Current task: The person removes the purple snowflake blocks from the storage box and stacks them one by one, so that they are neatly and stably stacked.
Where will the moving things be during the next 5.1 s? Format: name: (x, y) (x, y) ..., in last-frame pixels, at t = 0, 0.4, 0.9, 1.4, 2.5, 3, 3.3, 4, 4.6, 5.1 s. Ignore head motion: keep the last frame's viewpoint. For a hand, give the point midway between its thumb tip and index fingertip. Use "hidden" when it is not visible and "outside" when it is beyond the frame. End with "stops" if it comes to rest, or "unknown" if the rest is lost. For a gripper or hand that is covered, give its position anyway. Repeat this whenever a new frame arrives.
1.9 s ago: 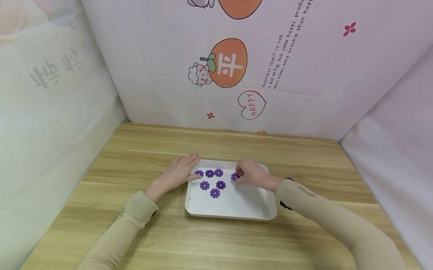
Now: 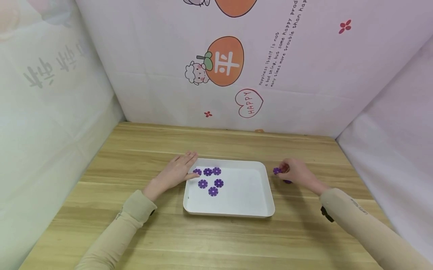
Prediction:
purple snowflake block: (277, 171) (283, 172) (286, 176) stops
right hand: (283, 173) (289, 176) (293, 179) (293, 180) (293, 177) (285, 170) (276, 169) (259, 170) (245, 174) (234, 179)

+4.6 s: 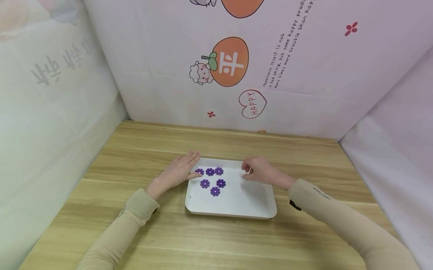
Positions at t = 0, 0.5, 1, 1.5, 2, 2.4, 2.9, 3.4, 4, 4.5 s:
purple snowflake block: (221, 183) (221, 183) (221, 183) (221, 183) (221, 183) (221, 183) (222, 182) (231, 181) (245, 176) (255, 173)
right hand: (248, 175) (237, 179) (232, 182) (228, 183) (227, 184) (227, 184) (228, 183) (238, 182) (251, 179) (261, 177)

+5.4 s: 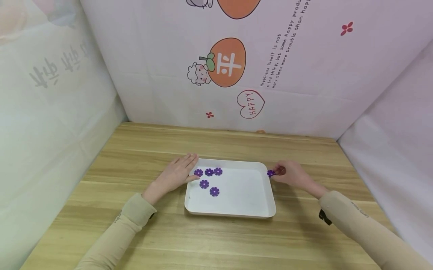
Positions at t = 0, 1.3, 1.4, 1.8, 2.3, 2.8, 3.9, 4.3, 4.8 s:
purple snowflake block: (271, 173) (288, 175) (288, 176) stops
right hand: (277, 176) (293, 177) (294, 178) (294, 179) (293, 179) (294, 180) (290, 172) (279, 170) (266, 171)

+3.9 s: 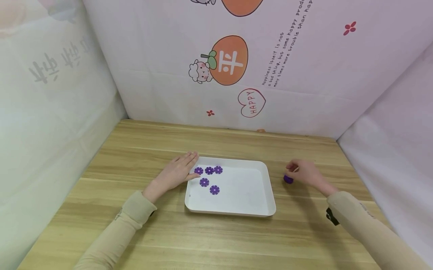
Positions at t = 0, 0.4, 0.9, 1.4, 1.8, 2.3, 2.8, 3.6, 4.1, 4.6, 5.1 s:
right hand: (290, 172) (279, 169) (267, 170) (257, 171) (248, 172) (237, 173) (231, 174) (226, 172) stops

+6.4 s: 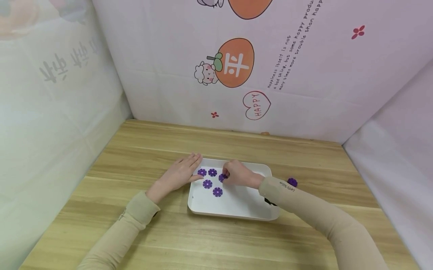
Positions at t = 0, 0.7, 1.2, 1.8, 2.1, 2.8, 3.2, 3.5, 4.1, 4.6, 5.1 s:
purple snowflake block: (223, 178) (234, 175) (247, 170) (268, 169) (274, 171) (290, 176) (293, 179) stops
right hand: (228, 179) (239, 177) (252, 173) (273, 172) (280, 173) (295, 178) (298, 181) (299, 182) (299, 183) (300, 182) (294, 176)

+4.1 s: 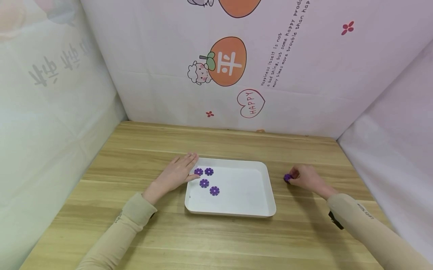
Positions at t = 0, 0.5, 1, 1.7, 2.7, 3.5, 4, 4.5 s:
right hand: (294, 179) (295, 178) (289, 173) (274, 172) (251, 178) (232, 185) (225, 189) (220, 191)

